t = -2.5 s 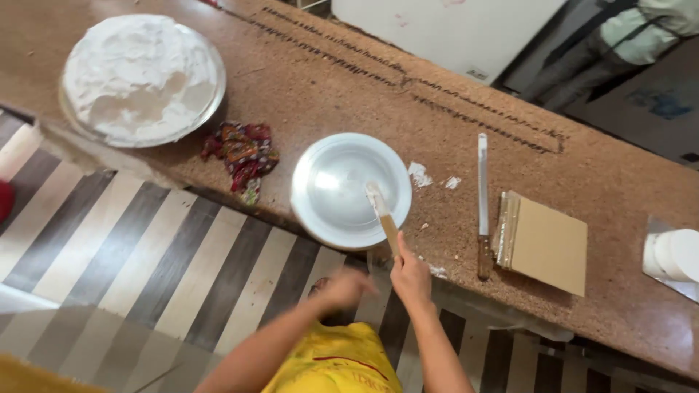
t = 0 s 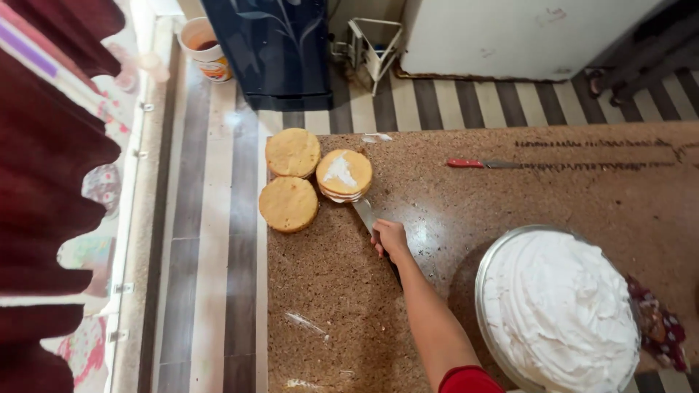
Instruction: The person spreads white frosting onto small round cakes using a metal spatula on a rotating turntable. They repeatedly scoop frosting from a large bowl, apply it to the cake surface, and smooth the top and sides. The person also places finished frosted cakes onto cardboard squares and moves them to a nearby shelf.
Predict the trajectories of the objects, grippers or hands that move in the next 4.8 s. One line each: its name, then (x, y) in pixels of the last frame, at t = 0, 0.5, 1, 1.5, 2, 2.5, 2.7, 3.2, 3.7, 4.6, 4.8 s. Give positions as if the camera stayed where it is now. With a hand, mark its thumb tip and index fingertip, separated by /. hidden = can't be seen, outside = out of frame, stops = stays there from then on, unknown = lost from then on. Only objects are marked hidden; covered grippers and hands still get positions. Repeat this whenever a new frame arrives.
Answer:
black-handled metal spatula: (371, 224) (420, 301) outside outside outside outside outside outside outside outside outside
small round layered cake: (344, 175) (408, 235) outside outside outside outside outside stops
right hand: (376, 225)/(372, 222) (428, 305)/(420, 302) outside outside outside outside outside outside outside outside outside

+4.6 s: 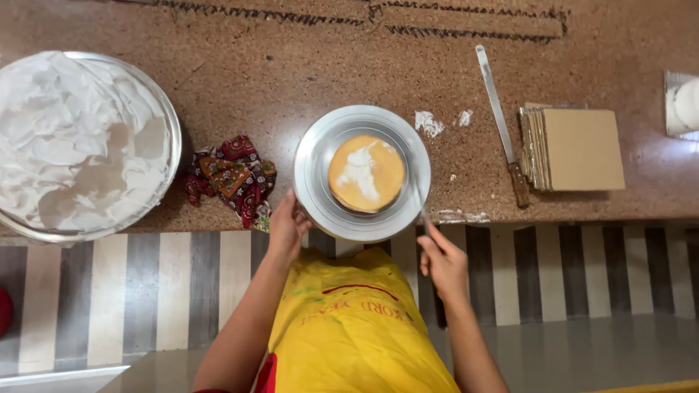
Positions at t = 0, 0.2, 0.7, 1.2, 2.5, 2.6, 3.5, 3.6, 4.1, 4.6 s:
black-handled metal spatula: (423, 213) (453, 263) (410, 247) (438, 281) (433, 273) (419, 267) (440, 280) (433, 282) (416, 279) (445, 274)
left hand: (290, 194)/(305, 194) (290, 186)/(303, 186) (298, 192)/(311, 187) (294, 153)/(305, 159) (289, 180)/(302, 172) (292, 177)/(301, 168) (297, 156)/(307, 162) (303, 214)/(311, 211) (292, 196)/(308, 200) (330, 237)/(340, 242)
right hand: (426, 242)/(430, 224) (468, 272)/(466, 258) (414, 245)/(408, 236) (448, 291)/(447, 280) (448, 286)/(443, 276) (434, 280)/(429, 270) (450, 293)/(448, 281) (444, 297)/(442, 285) (431, 292)/(428, 280) (455, 286)/(453, 275)

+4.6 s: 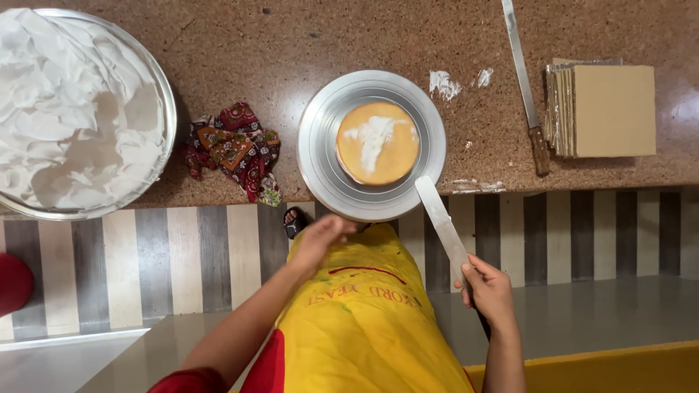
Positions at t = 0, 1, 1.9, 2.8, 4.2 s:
black-handled metal spatula: (454, 251) (398, 232) (430, 258) (328, 227) (159, 114)
dark red patterned cloth: (234, 151) (234, 151) (234, 151) (230, 158) (259, 138)
left hand: (333, 212)/(344, 217) (290, 156)/(297, 147) (297, 180)/(312, 178) (181, 182)/(197, 166) (120, 213)/(104, 202)
right hand: (464, 265)/(463, 252) (408, 247)/(404, 235) (444, 274)/(438, 261) (341, 244)/(340, 232) (143, 127)/(151, 128)

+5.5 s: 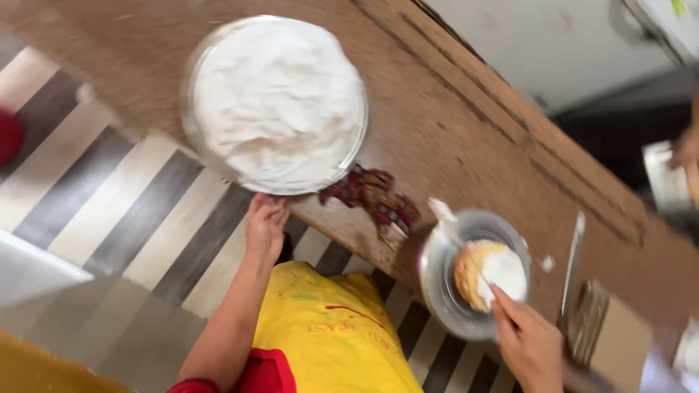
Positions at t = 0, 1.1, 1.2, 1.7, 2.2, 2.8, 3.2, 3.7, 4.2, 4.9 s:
black-handled metal spatula: (488, 284) (447, 300) (504, 342) (527, 319) (392, 159) (395, 257) (556, 355) (528, 375) (505, 354) (520, 372)
metal cake turntable with purple base: (475, 275) (475, 275) (475, 275) (475, 275) (475, 275) (475, 275) (493, 273) (501, 276) (499, 269) (496, 277)
left hand: (279, 209)/(271, 194) (337, 249)/(346, 243) (352, 253)/(359, 251) (328, 224)/(327, 215) (254, 209)/(244, 193) (337, 243)/(342, 232) (442, 263)/(443, 251) (444, 278)/(439, 278) (442, 262)/(438, 266) (438, 254)/(437, 272)
right hand: (494, 308)/(494, 286) (453, 325)/(443, 308) (486, 356)/(488, 339) (525, 356)/(532, 338) (385, 162)/(377, 151) (408, 270)/(402, 257) (525, 378)/(549, 373) (504, 380)/(519, 369) (496, 374)/(509, 364) (504, 384)/(517, 374)

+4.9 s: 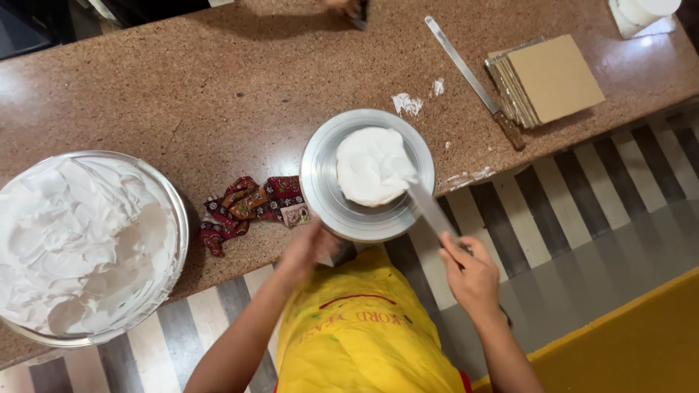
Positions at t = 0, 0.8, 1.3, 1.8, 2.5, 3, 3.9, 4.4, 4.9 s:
black-handled metal spatula: (443, 229) (420, 231) (417, 224) (411, 219) (262, 253) (164, 182) (251, 159) (318, 118) (332, 117)
metal cake turntable with purple base: (367, 176) (367, 173) (373, 171) (372, 169) (356, 185) (356, 185) (337, 189) (324, 173) (312, 176)
left hand: (311, 210)/(329, 221) (322, 249)/(325, 255) (293, 215)/(299, 217) (315, 231)/(326, 234) (239, 273)/(230, 260) (174, 299)/(165, 300) (333, 213)/(339, 213) (327, 207)/(331, 198) (331, 216)/(337, 209)
right hand: (442, 251)/(442, 233) (423, 252)/(423, 234) (423, 250)/(424, 232) (419, 249)/(420, 231) (290, 267)/(271, 250) (166, 201)/(154, 199) (262, 154)/(263, 151) (322, 145)/(313, 141) (324, 132)/(317, 129)

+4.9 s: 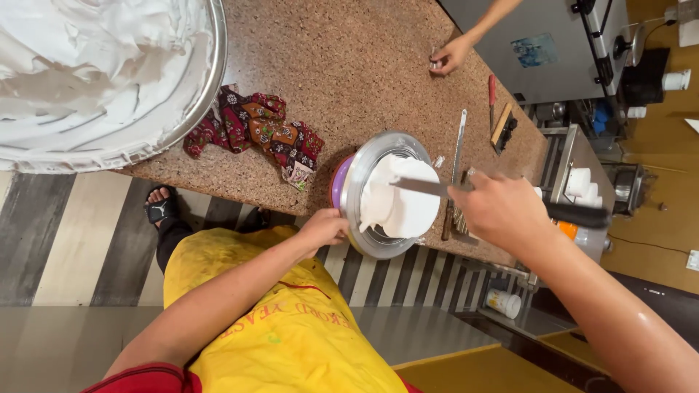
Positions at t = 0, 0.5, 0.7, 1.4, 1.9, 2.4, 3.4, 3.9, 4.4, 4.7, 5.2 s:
black-handled metal spatula: (486, 198) (476, 208) (478, 205) (466, 221) (296, 116) (269, 117) (467, 198) (472, 203) (467, 192) (452, 217) (449, 209)
metal cake turntable with purple base: (388, 195) (386, 197) (385, 198) (377, 191) (366, 219) (366, 219) (381, 193) (378, 190) (375, 189) (367, 190) (364, 192)
left hand: (347, 223)/(352, 218) (347, 221)/(347, 212) (350, 228)/(348, 218) (341, 205)/(350, 188) (320, 218)/(326, 208) (329, 231)/(336, 224) (345, 203)/(355, 194) (347, 220)/(346, 209) (352, 230)/(353, 214) (337, 188)/(334, 168) (340, 211)/(344, 206)
right hand: (470, 200)/(457, 187) (459, 212)/(448, 204) (457, 203)/(456, 194) (452, 229)/(437, 210) (325, 134)/(300, 116) (270, 110)/(261, 100) (458, 212)/(448, 197) (457, 204)/(446, 192) (445, 198)/(438, 192) (438, 223)/(427, 210) (441, 216)/(431, 204)

